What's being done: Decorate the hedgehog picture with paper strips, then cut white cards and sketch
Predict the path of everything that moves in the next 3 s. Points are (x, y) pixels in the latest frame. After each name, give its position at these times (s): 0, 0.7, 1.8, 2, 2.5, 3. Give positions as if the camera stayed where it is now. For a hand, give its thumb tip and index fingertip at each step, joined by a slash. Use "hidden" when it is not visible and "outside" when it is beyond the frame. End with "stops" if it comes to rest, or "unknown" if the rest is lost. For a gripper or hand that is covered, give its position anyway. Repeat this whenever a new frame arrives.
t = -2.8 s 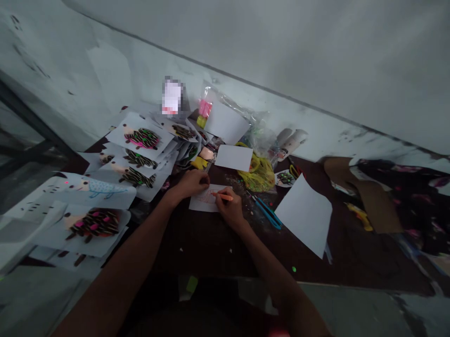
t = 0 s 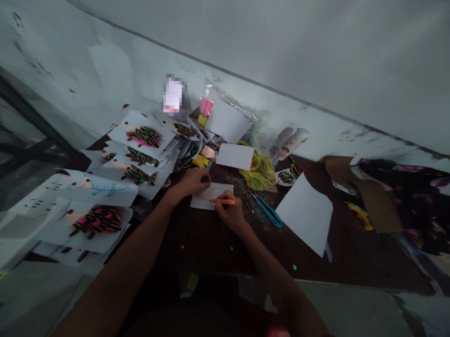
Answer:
orange marker pen: (224, 201) (228, 194) (231, 194) (229, 194) (230, 194) (235, 194)
right hand: (218, 199)/(219, 204) (220, 190)/(220, 193) (223, 190)/(223, 194) (223, 190)/(223, 194) (223, 191)/(224, 196) (228, 190)/(228, 194)

